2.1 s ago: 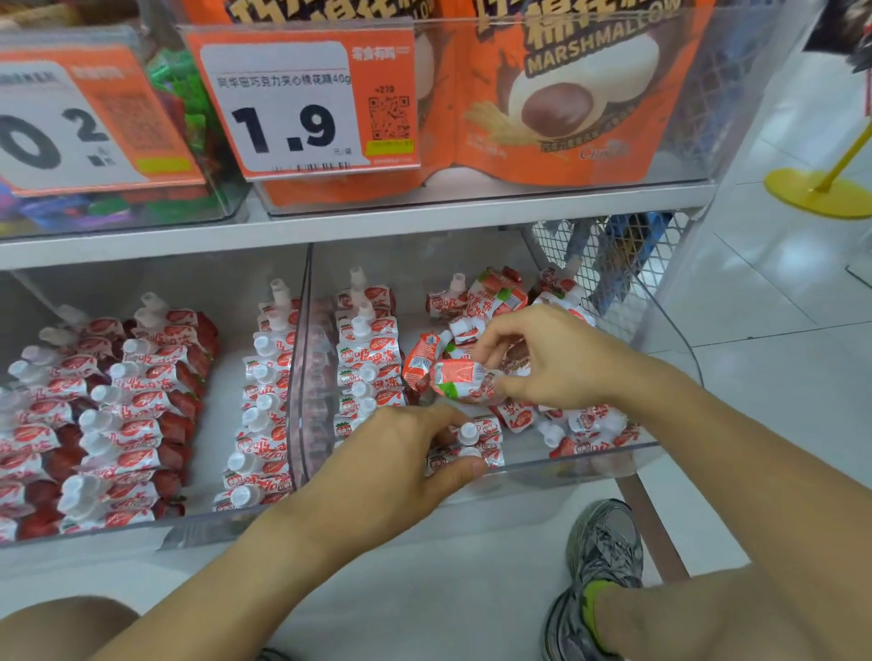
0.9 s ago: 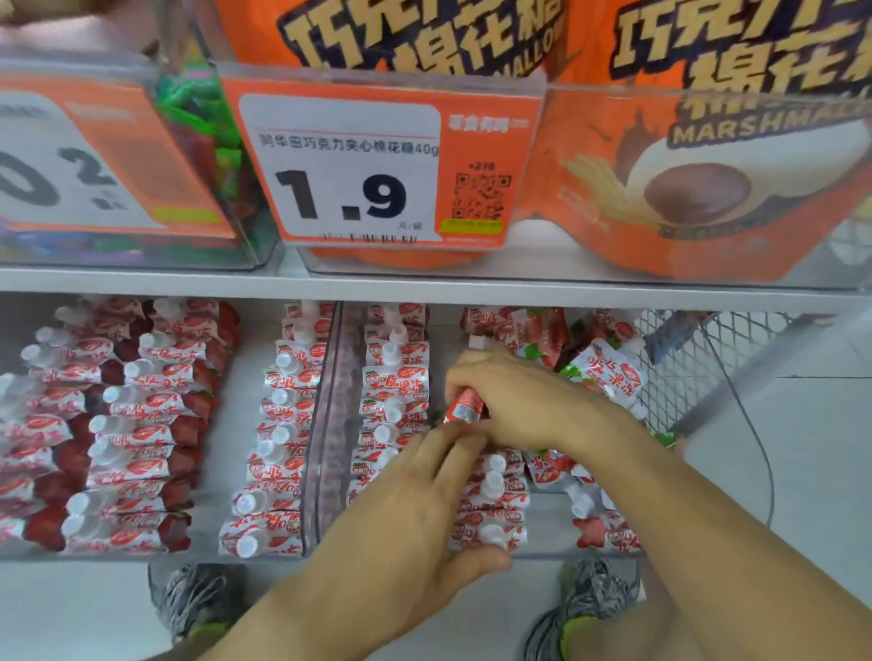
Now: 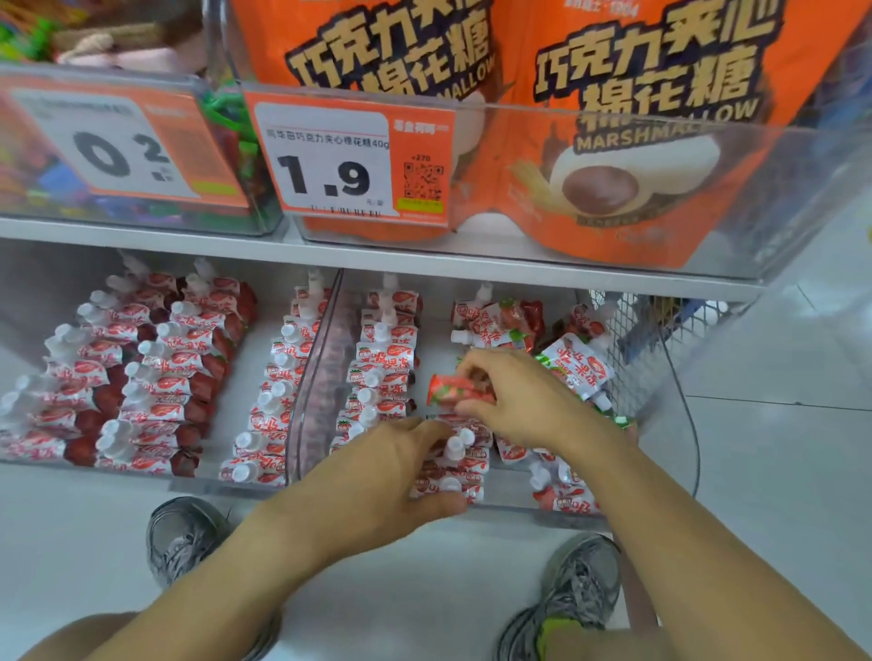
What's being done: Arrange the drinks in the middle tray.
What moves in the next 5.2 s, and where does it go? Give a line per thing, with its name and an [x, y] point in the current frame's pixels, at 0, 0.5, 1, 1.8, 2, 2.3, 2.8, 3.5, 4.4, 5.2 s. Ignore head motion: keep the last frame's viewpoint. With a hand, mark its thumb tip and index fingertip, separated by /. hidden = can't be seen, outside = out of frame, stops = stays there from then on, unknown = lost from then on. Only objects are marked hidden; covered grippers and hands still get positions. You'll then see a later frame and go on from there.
red and white drink pouch: [461, 393] [485, 391] [475, 357] [447, 390] [439, 396] [447, 398] [451, 393] [454, 406] hidden hidden
red and white drink pouch: hidden hidden hidden hidden hidden hidden hidden [472, 371] [429, 369] [422, 376]
left hand: [477, 488]/[466, 421] [466, 397]/[459, 390] [469, 390]/[448, 351] [460, 429]/[458, 420] [451, 452]/[447, 440] [472, 446]/[458, 429] [441, 387]/[436, 399] [463, 425]/[467, 375] [453, 443]/[466, 381] [459, 410]/[456, 360]
right hand: [453, 401]/[458, 374] [460, 430]/[480, 365] [452, 377]/[501, 359] [447, 401]/[448, 378] [442, 408]/[445, 394] [473, 399]/[440, 381] [436, 392]/[443, 401] [496, 355]/[473, 337] [444, 377]/[441, 356] [479, 428]/[475, 336]

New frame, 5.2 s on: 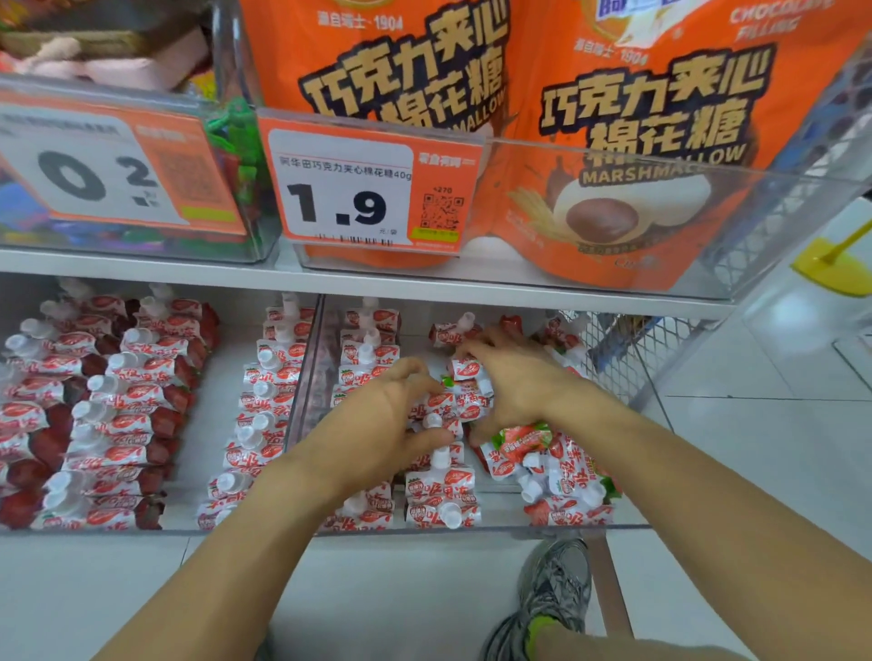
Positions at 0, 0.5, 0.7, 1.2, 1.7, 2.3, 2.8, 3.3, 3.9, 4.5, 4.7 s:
red and white drink pouch: [439, 406] [443, 387] [443, 387] [443, 387] [443, 387] [443, 387] [443, 387] [443, 387] [443, 387] hidden hidden
red and white drink pouch: [471, 371] [487, 368] [490, 372] [465, 368] [435, 364] [443, 359] [443, 367] stops
red and white drink pouch: [454, 333] [454, 333] [454, 333] [454, 333] hidden hidden [464, 332] [433, 341] stops
red and white drink pouch: hidden hidden hidden [504, 406] [504, 406] [504, 406] [504, 406] [504, 406] [509, 391] [494, 397] [506, 349]
left hand: [457, 432]/[447, 380] [460, 427]/[445, 378] [462, 424]/[452, 374] [465, 420]/[462, 373] [461, 420]/[459, 385] [465, 414]/[439, 342] [452, 384]/[442, 329] [442, 386]/[439, 349] [455, 395]/[436, 350] [455, 394]/[436, 351] [454, 395]/[437, 363]
right hand: [470, 446]/[459, 353] [497, 379]/[490, 348] [494, 364]/[484, 336] [470, 362]/[472, 342] [452, 382]/[430, 336] [446, 389]/[433, 338] [471, 340]/[468, 329] [430, 333]/[439, 334] [475, 423]/[496, 352] [510, 378]/[503, 370] [501, 371]/[503, 332]

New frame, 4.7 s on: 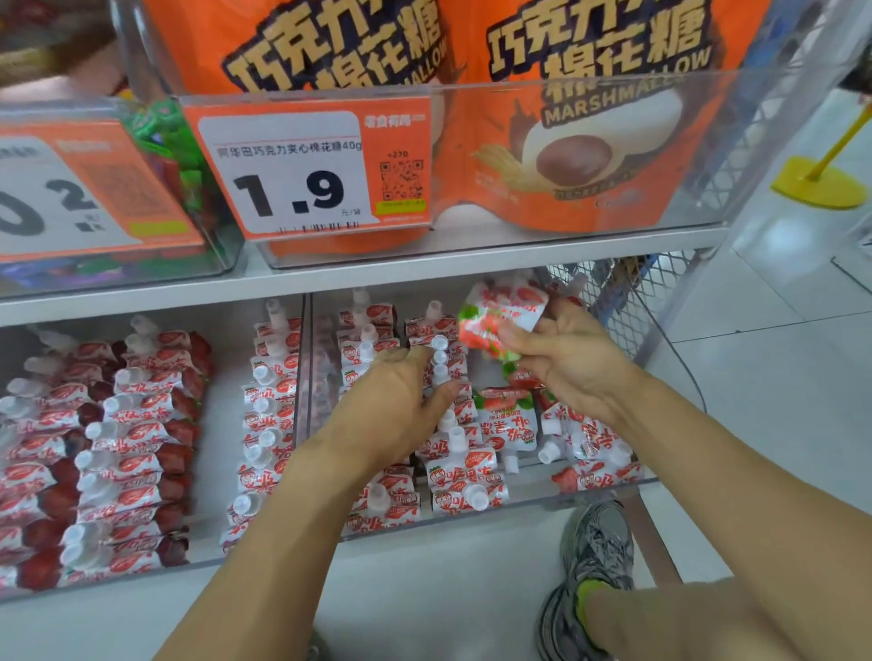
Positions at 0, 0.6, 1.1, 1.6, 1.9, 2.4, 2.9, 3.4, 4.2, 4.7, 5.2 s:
red and white drink pouch: [500, 316] [432, 288] [425, 300] [431, 312] [440, 309] [440, 309] [424, 312] [447, 305] [428, 303] [426, 308] [423, 311]
left hand: [458, 376]/[435, 347] [453, 380]/[430, 347] [450, 381]/[431, 354] [452, 383]/[432, 353] [453, 379]/[433, 347] [424, 345]/[405, 328] [429, 344]/[412, 337] [466, 314]/[453, 313] [419, 296]/[412, 299] [424, 298]/[421, 300] [368, 351]/[345, 297]
right hand: [501, 342]/[497, 303] [436, 295]/[451, 284] [424, 290]/[439, 293] [421, 307]/[444, 302] [428, 294]/[439, 304] [446, 286]/[460, 308] [436, 309]/[428, 294] [461, 346]/[467, 345] [442, 345]/[446, 336] [428, 317]/[438, 320] [418, 315]/[417, 318]

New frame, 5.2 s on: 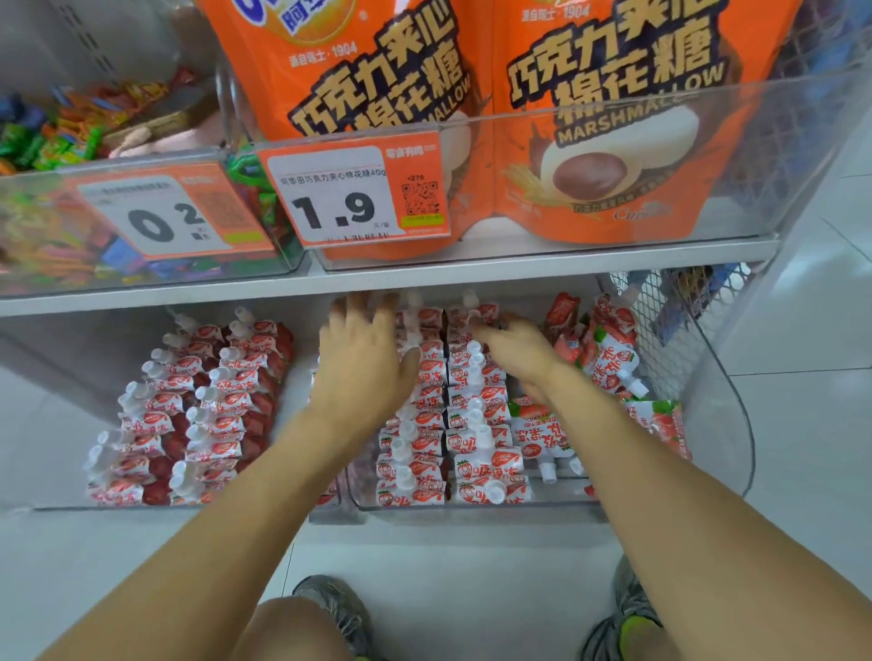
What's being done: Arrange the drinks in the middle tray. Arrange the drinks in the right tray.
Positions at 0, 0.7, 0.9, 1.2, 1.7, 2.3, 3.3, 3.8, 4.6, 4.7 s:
red and white drink pouch: hidden hidden hidden [592, 428] [585, 428] [593, 412] [522, 387] [490, 368] [604, 441] [603, 437]
red and white drink pouch: hidden hidden [643, 435] [643, 435] [622, 450] [630, 434] [561, 438] [519, 416] [617, 463] [617, 459]
red and white drink pouch: hidden hidden hidden hidden hidden hidden [628, 477] [605, 450] [651, 484] [641, 483]
left hand: [410, 348]/[394, 299] [389, 360]/[391, 324] [467, 414]/[447, 417] [490, 433]/[463, 439] [602, 452]/[579, 412] [597, 420]/[569, 401] [562, 412]/[539, 380] [521, 392]/[491, 350] [611, 456]/[594, 424] [617, 470]/[620, 400]
right hand: [462, 319]/[463, 323] [446, 432]/[493, 348] [448, 498]/[491, 380] [451, 514]/[475, 416] [637, 474]/[617, 444] [619, 372]/[613, 350] [537, 438]/[576, 388] [612, 479]/[609, 440] [649, 484]/[648, 471] [660, 481]/[648, 472]

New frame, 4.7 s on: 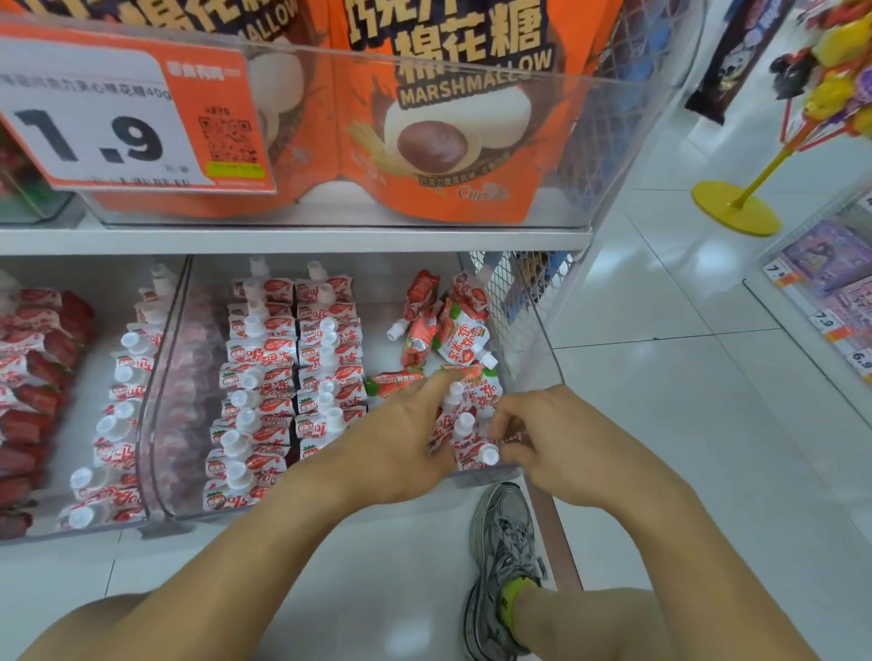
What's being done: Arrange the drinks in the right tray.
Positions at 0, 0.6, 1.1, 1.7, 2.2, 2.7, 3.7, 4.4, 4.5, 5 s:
red and white drink pouch: [451, 413] [454, 437] [453, 437] [470, 407] stops
red and white drink pouch: [461, 433] [477, 439] stops
red and white drink pouch: [476, 388] [466, 387] [472, 375] [462, 367] [454, 370] [456, 377] [471, 387] stops
red and white drink pouch: [463, 338] [463, 338] [463, 338] [463, 338] [463, 338] [463, 338] [453, 331] [416, 348] [412, 339] [460, 339]
left hand: [463, 442]/[469, 375] [479, 448]/[475, 388] [449, 427]/[462, 407] [466, 415]/[470, 380] [502, 449]/[475, 431] [513, 455]/[489, 425] [518, 449]/[474, 397] [410, 355]/[401, 321] [405, 350]/[395, 324] [526, 436]/[483, 408]
right hand: [499, 448]/[489, 441] [475, 405]/[433, 373] [481, 352]/[456, 344] [469, 378]/[459, 353] [484, 356]/[456, 358] [487, 381]/[460, 368] [457, 353]/[449, 301] [412, 376]/[405, 314] [413, 372]/[408, 317] [461, 353]/[465, 338]

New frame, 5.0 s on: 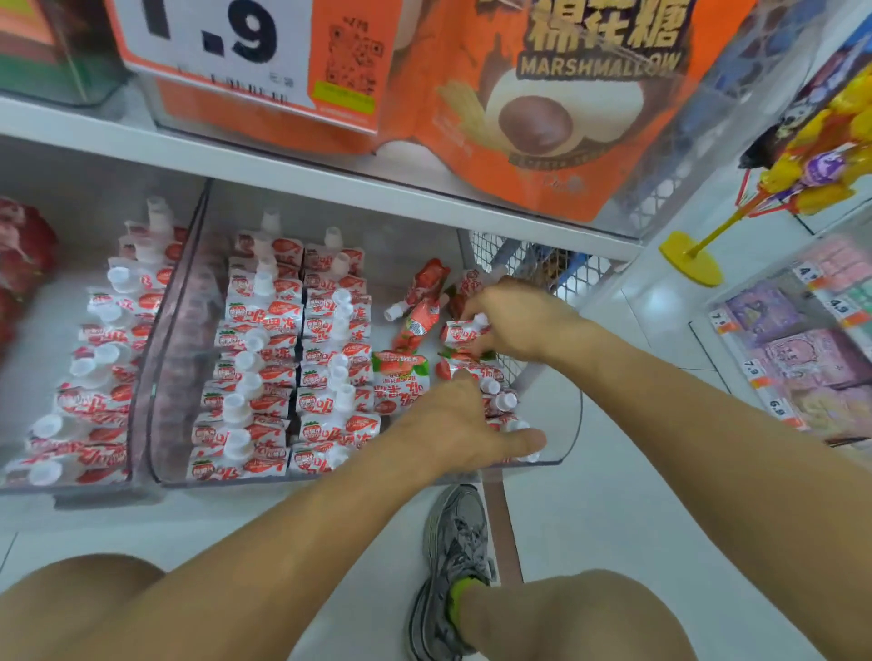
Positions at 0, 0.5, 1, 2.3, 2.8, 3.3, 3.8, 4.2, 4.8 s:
red and white drink pouch: [465, 334] [474, 362] stops
red and white drink pouch: [470, 289] [471, 299] [446, 318] hidden [476, 353] stops
red and white drink pouch: [418, 324] [418, 324] [418, 324] [407, 335] [421, 300] [421, 291] [410, 292] [430, 298] [456, 302]
red and white drink pouch: [425, 284] [425, 284] [425, 284] [425, 284] [458, 283] [458, 309] [445, 320] [458, 328] [472, 329]
left hand: [542, 437]/[493, 405] [530, 428]/[466, 356] [525, 429]/[468, 368] [410, 354]/[394, 307] [434, 316]/[415, 302] [445, 285]/[430, 279] [443, 284]/[413, 282] [460, 286]/[442, 296] [464, 338]/[441, 308]
right hand: [469, 348]/[477, 334] [479, 284]/[478, 269] [466, 318]/[448, 300] [423, 358]/[429, 333] [471, 281]/[482, 275] [477, 309]/[470, 299] [449, 325]/[448, 313] [427, 335]/[463, 319] [468, 365]/[466, 289]

